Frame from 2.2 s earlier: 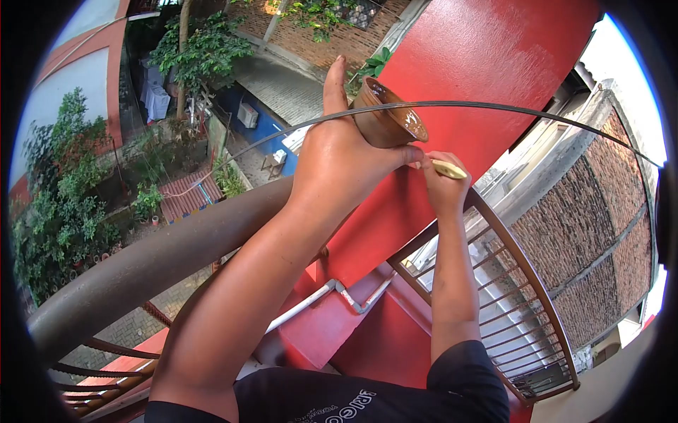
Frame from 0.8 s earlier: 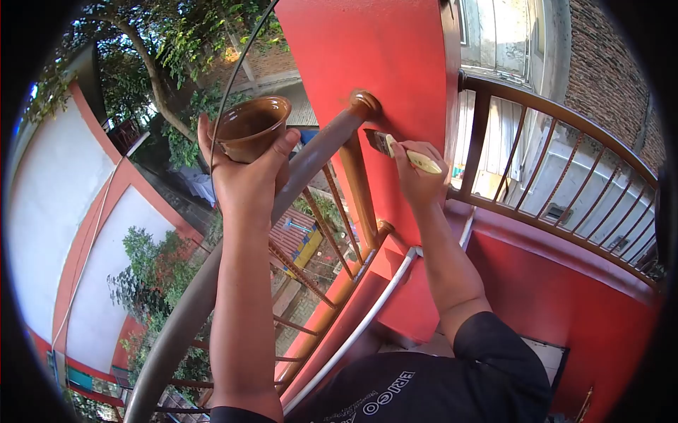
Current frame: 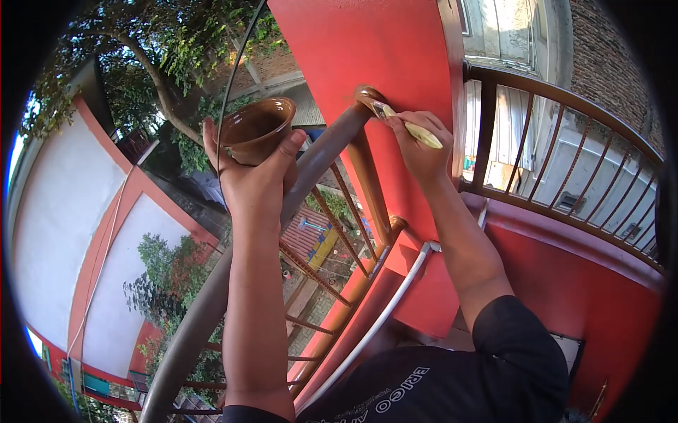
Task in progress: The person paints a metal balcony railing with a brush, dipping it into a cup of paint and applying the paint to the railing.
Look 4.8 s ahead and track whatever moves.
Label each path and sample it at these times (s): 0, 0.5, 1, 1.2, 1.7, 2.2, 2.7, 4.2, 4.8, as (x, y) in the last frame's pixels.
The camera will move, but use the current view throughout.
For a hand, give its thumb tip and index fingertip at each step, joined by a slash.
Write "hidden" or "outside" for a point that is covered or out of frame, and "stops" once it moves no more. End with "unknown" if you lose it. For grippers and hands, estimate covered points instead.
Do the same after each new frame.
brown paint cup: (257, 132) (260, 132) (257, 132) (257, 132) (254, 132) (256, 133) (261, 133) (237, 128) (235, 129)
paintbrush with pale yellow handle: (398, 121) (404, 125) (408, 121) (419, 115) (412, 130) (412, 134) (406, 91) (279, 60) (267, 80)
black cable: (233, 72) (231, 83) (233, 77) (228, 65) (230, 50) (229, 53) (246, 81) (247, 88) (246, 92)
left hand: (301, 136)/(214, 126) (299, 133)/(219, 121) (303, 135)/(212, 126) (301, 134)/(211, 126) (299, 135)/(211, 126) (303, 137)/(214, 127) (307, 140)/(213, 127) (273, 132)/(201, 137) (271, 132)/(199, 137)
right hand: (397, 120)/(402, 116) (395, 118)/(403, 114) (411, 115)/(413, 117) (411, 117)/(417, 114) (419, 123)/(418, 123) (419, 126)/(417, 127) (403, 82)/(405, 84) (283, 89)/(299, 80) (288, 95)/(302, 85)

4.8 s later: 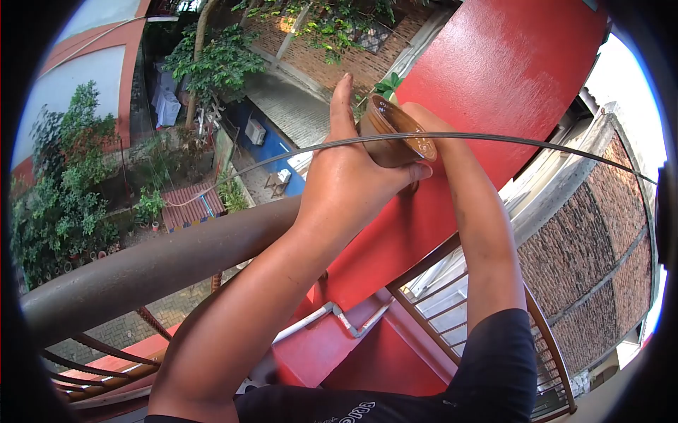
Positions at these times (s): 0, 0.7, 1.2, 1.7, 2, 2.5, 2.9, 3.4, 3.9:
brown paint cup: (395, 133) (394, 130) (393, 130) (394, 129) (393, 131) (370, 145) (352, 144) (368, 174) (333, 126)
paintbrush with pale yellow handle: (388, 102) (360, 103) (363, 108) (412, 120) (443, 131) (417, 276) (396, 250) (392, 235) (399, 262)
black cable: (445, 134) (458, 138) (455, 140) (452, 139) (469, 126) (393, 65) hidden hidden hidden
left hand: (426, 174)/(340, 85) (424, 170)/(338, 86) (421, 170)/(338, 83) (421, 167)/(334, 82) (423, 167)/(337, 86) (411, 163)/(368, 111) (388, 139)/(361, 120) (420, 169)/(392, 152) (360, 122)/(345, 102)
right hand: (383, 127)/(392, 129) (361, 114)/(358, 119) (366, 133)/(368, 133) (368, 129)/(371, 128) (442, 124)/(445, 127) (415, 282)/(423, 279) (393, 249)/(402, 251) (392, 225)/(397, 228) (399, 268)/(403, 266)

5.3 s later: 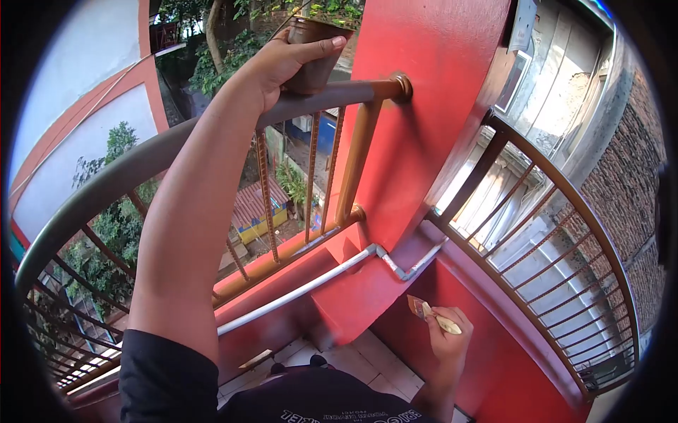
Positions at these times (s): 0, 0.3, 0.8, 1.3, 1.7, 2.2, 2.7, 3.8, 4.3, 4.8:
brown paint cup: (315, 57) (313, 57) (338, 80) (326, 255) (279, 318) (257, 335) (265, 326) (259, 331) (265, 327) (260, 319)
paintbrush with pale yellow handle: (432, 315) (444, 339) (446, 365) (437, 361) (423, 343) (384, 328) (348, 320) (251, 323) (271, 327) (317, 313)
black cable: (299, 11) (328, 9) (439, 6) (472, 47) stops
left hand: (344, 41)/(323, 39) (346, 46)/(331, 42) (365, 83)/(370, 79) (329, 289)/(348, 242) (289, 349)/(287, 298) (269, 366)/(263, 319) (282, 358)/(258, 300) (276, 346)/(245, 306) (278, 344)/(252, 304) (277, 339)/(246, 295)
right hand: (430, 316)/(436, 311) (441, 340)/(447, 335) (446, 363)/(451, 359) (436, 358)/(442, 355) (422, 343)/(428, 337) (382, 329)/(387, 322) (355, 318)/(360, 317) (247, 323)/(248, 320) (273, 328)/(273, 323) (327, 308)/(330, 302)

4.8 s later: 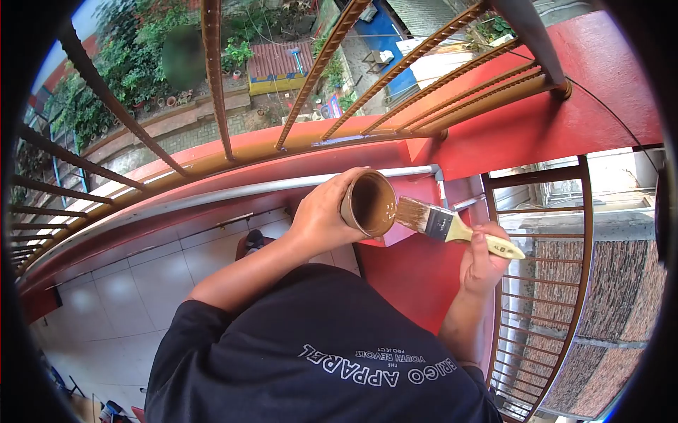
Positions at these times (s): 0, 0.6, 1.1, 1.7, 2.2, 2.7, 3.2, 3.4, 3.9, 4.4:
brown paint cup: (369, 203) (361, 206) (330, 233) (327, 233) (317, 235) (310, 234) (302, 233) (313, 237) (297, 241) (293, 244)
paintbrush with pale yellow handle: (458, 229) (549, 174) (579, 140) (577, 132) (595, 148) (606, 121) (605, 97) (608, 105) (584, 134) (587, 129)
left hand: (376, 233)/(365, 168) (386, 245)/(377, 186) (360, 274)/(335, 205) (355, 265)/(336, 211) (345, 264)/(327, 216) (338, 262)/(318, 215) (332, 261)/(311, 215) (343, 271)/(320, 220) (325, 267)/(308, 224) (320, 268)/(302, 227)
right hand: (477, 231)/(480, 226) (554, 194)/(549, 189) (584, 154)/(582, 150) (581, 138)/(578, 136) (596, 145)/(595, 148) (612, 114)/(607, 112) (610, 89)/(605, 88) (619, 106)/(613, 100) (586, 136)/(589, 138) (592, 132)/(590, 131)

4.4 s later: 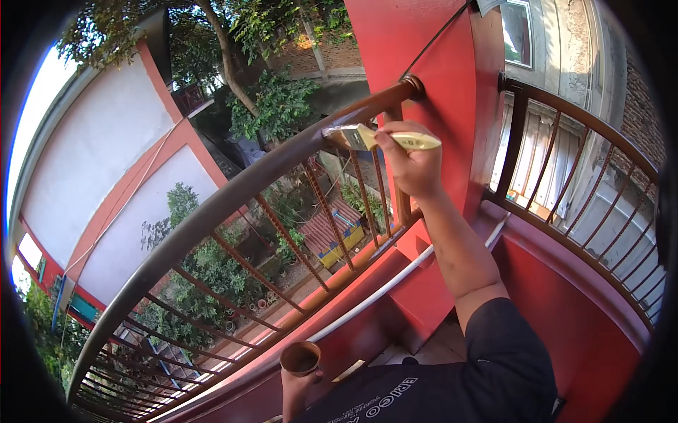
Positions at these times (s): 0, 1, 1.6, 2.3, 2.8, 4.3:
brown paint cup: (301, 360) (325, 330) (331, 325) (319, 332) (317, 346) (329, 371)
paintbrush with pale yellow handle: (375, 137) (365, 43) (347, 53) (313, 129) (335, 172) (350, 187)
left hand: (324, 369)/(306, 350) (339, 343)/(327, 320) (343, 339)/(331, 314) (333, 348)/(320, 321) (334, 361)/(318, 336) (353, 383)/(334, 363)
right hand: (380, 132)/(383, 131) (349, 48)/(358, 43) (332, 56)/(344, 54) (311, 116)/(317, 113) (343, 166)/(349, 162) (355, 183)/(362, 177)

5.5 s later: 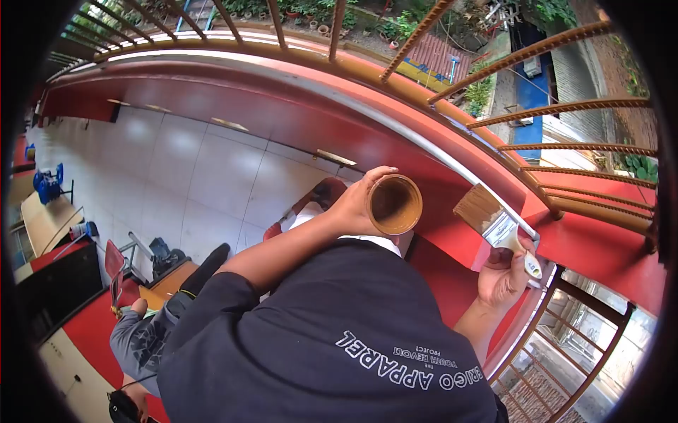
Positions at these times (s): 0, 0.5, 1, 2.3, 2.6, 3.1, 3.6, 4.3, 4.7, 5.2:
brown paint cup: (394, 204) (403, 218) (411, 217) (442, 214) (473, 205) (515, 195) (479, 179) (473, 185) (467, 183) (456, 178)
paintbrush with pale yellow handle: (506, 235) (488, 244) (462, 234) (504, 250) (513, 257) (625, 274) hidden hidden hidden hidden
left hand: (394, 244)/(393, 166) (407, 244)/(405, 188) (414, 237)/(409, 173) (434, 229)/(449, 164) (471, 245)/(478, 151) (511, 260)/(523, 134) (485, 234)/(483, 143) (467, 219)/(490, 175) (468, 225)/(477, 165) (457, 215)/(470, 158)
right hand: (520, 256)/(526, 240) (493, 261)/(511, 245) (462, 243)/(474, 234) (515, 257)/(525, 249) (522, 268)/(524, 261) (616, 288)/(620, 285) unknown

